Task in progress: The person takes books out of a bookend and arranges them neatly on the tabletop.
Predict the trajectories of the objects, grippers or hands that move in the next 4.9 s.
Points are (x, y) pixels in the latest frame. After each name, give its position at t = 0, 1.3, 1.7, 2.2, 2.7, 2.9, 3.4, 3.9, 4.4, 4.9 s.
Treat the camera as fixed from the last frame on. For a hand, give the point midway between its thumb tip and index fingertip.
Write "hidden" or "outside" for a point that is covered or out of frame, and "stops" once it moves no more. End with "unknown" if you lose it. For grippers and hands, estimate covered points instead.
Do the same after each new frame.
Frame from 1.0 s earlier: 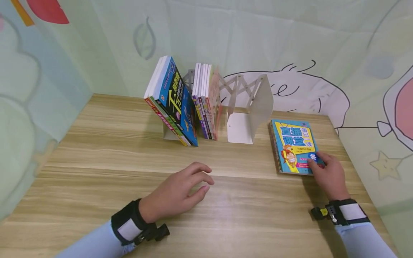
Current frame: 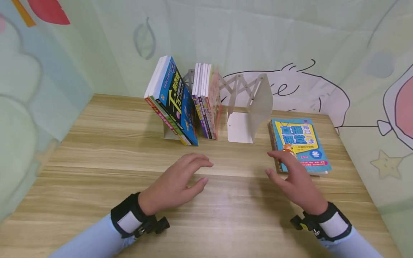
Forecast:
pink Journey to the West book: (214, 102) (214, 102) (214, 102) (215, 98) (217, 103) (218, 105) (218, 116) (225, 138) (231, 157) (231, 165)
left hand: (203, 171) (207, 150) (211, 121) (212, 118) (204, 108) (204, 110) (197, 112) (200, 132) (202, 153) (205, 159)
right hand: (258, 161) (230, 172) (233, 175) (234, 175) (235, 173) (235, 172) (234, 171) (239, 165) (244, 158) (244, 162)

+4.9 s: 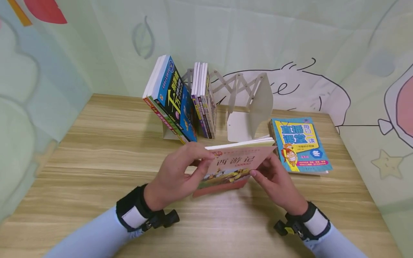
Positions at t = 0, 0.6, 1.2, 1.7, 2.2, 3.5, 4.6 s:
pink Journey to the West book: (231, 166) (246, 163) (295, 143) (307, 144) (299, 146) stops
left hand: (204, 160) (211, 155) (206, 153) (205, 154) (205, 151) (206, 138) (206, 114)
right hand: (244, 162) (257, 162) (305, 143) (318, 142) (312, 139) (233, 151) (235, 158)

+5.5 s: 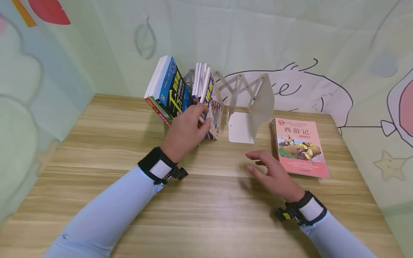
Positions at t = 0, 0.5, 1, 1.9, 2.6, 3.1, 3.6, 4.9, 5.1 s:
cream book with blue title banner: (213, 103) (215, 111) (227, 126) (243, 156) (284, 133) (309, 134) hidden (300, 145) (301, 146)
left hand: (201, 115) (198, 115) (203, 135) (215, 163) (217, 156) (213, 152) (213, 152) (209, 150) (209, 147)
right hand: (239, 161) (239, 160) (249, 149) (251, 157) (292, 142) (324, 135) unknown

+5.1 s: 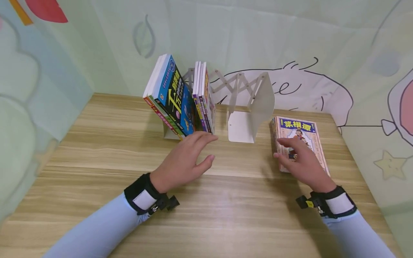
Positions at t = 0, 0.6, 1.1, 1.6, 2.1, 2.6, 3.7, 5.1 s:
white book with magenta title banner: (208, 100) (208, 100) (208, 100) (208, 100) (208, 96) (214, 108) (220, 123) (238, 152)
left hand: (209, 147) (208, 146) (209, 145) (209, 120) (206, 113) (203, 108) (194, 119) (203, 136)
right hand: (268, 146) (233, 153) (232, 154) (236, 155) (237, 156) (238, 157) (239, 156) (252, 154)

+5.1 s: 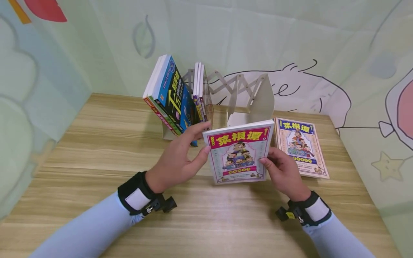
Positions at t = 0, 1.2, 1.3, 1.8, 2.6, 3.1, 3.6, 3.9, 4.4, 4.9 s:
white book with magenta title banner: (239, 153) (304, 135) (304, 139) (300, 146) stops
left hand: (203, 137) (204, 137) (204, 137) (204, 138) (204, 138) (205, 140) (205, 142) (207, 143) (208, 123) (207, 120)
right hand: (252, 155) (313, 140) (315, 142) (311, 147) (286, 146) (243, 153) (232, 155) (233, 157) (233, 161) (235, 163)

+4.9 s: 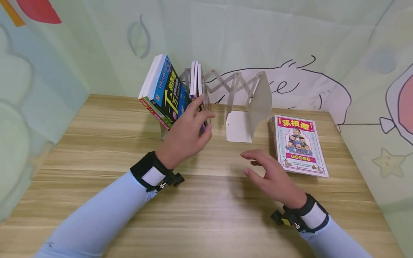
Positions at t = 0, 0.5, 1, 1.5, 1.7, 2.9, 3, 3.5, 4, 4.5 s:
dark red Sherlock Holmes book: (201, 95) (201, 99) (205, 104) (209, 106) (209, 108) (233, 147) (236, 153) (235, 155) (249, 147) (294, 134)
left hand: (204, 120) (198, 117) (193, 121) (191, 120) (191, 119) (204, 146) (206, 151) stops
right hand: (233, 162) (235, 162) (235, 163) (234, 164) (235, 163) (245, 149) (243, 151) (243, 161) (258, 157) (296, 151)

